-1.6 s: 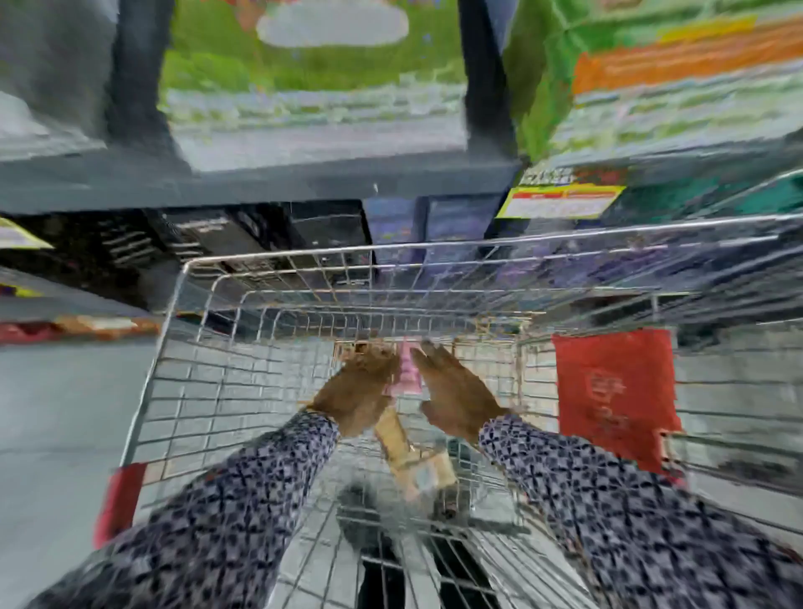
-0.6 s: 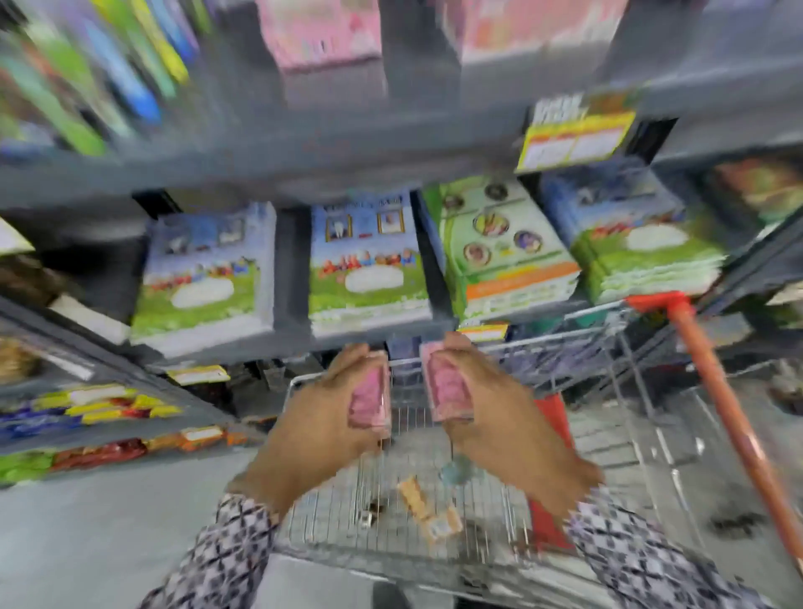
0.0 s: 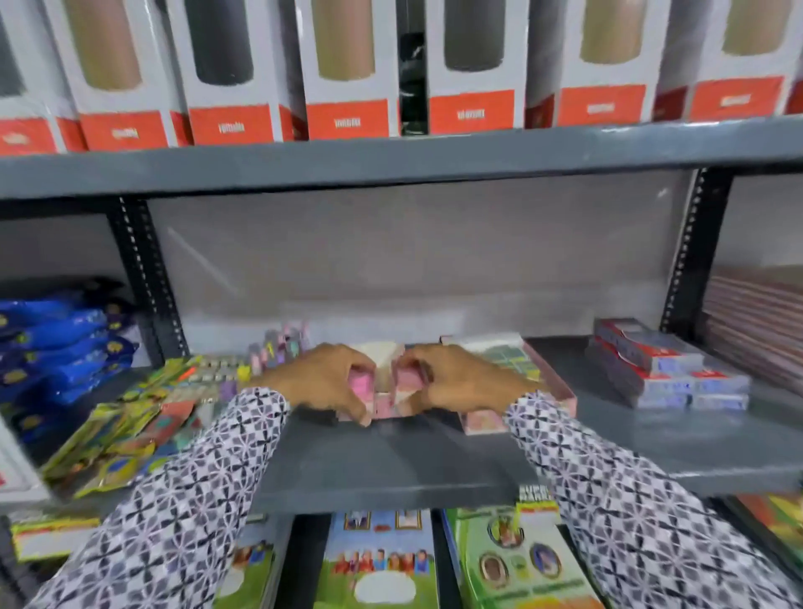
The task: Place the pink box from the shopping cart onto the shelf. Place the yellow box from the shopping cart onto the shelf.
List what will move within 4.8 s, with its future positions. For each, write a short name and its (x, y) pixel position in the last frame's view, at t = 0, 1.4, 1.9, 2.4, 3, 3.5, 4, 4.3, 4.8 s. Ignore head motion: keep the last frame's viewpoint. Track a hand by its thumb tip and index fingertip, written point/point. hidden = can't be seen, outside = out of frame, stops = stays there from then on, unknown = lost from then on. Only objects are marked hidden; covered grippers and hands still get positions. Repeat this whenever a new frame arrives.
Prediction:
small pink box: (406, 379) (389, 381) (389, 381) (389, 381) (389, 381) (389, 381) (389, 381) (389, 381) hidden
small yellow-orange box: outside outside outside outside outside outside outside (314, 474) (347, 379)
small yellow-orange box: outside outside outside outside outside outside outside (375, 486) (390, 380)
left hand: (368, 425)/(373, 369) outside outside outside outside outside outside (317, 519)/(335, 416) (350, 411)/(350, 354)
right hand: (404, 409)/(398, 368) outside outside outside outside outside outside (377, 516)/(373, 461) (393, 403)/(378, 373)

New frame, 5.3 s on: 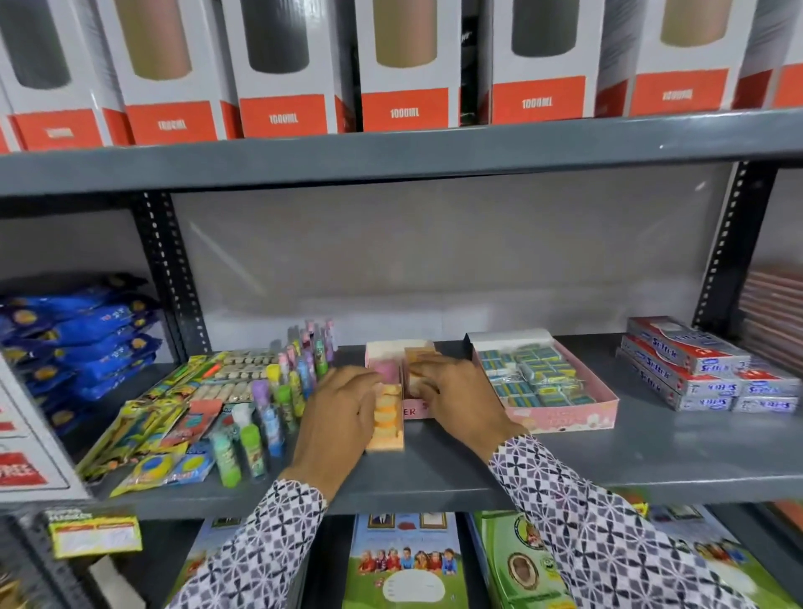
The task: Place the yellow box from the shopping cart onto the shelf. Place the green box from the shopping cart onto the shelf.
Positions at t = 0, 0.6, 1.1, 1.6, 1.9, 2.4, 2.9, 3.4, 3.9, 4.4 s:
small yellow-orange box: (386, 416) (384, 388) (383, 365) stops
small green and blue box: outside outside outside outside outside outside outside outside (464, 566) (522, 378)
small green and blue box: outside outside outside outside outside outside outside outside outside (593, 387)
left hand: (375, 396)/(384, 382) (386, 407)/(386, 365) (365, 379)/(379, 387) (372, 555)/(379, 516) outside outside outside outside outside/(472, 522) (516, 400)/(513, 385)
right hand: (422, 384)/(408, 367) (429, 387)/(412, 372) (439, 387)/(413, 372) (449, 574)/(435, 536) outside outside outside outside outside/(563, 592) (592, 410)/(562, 368)

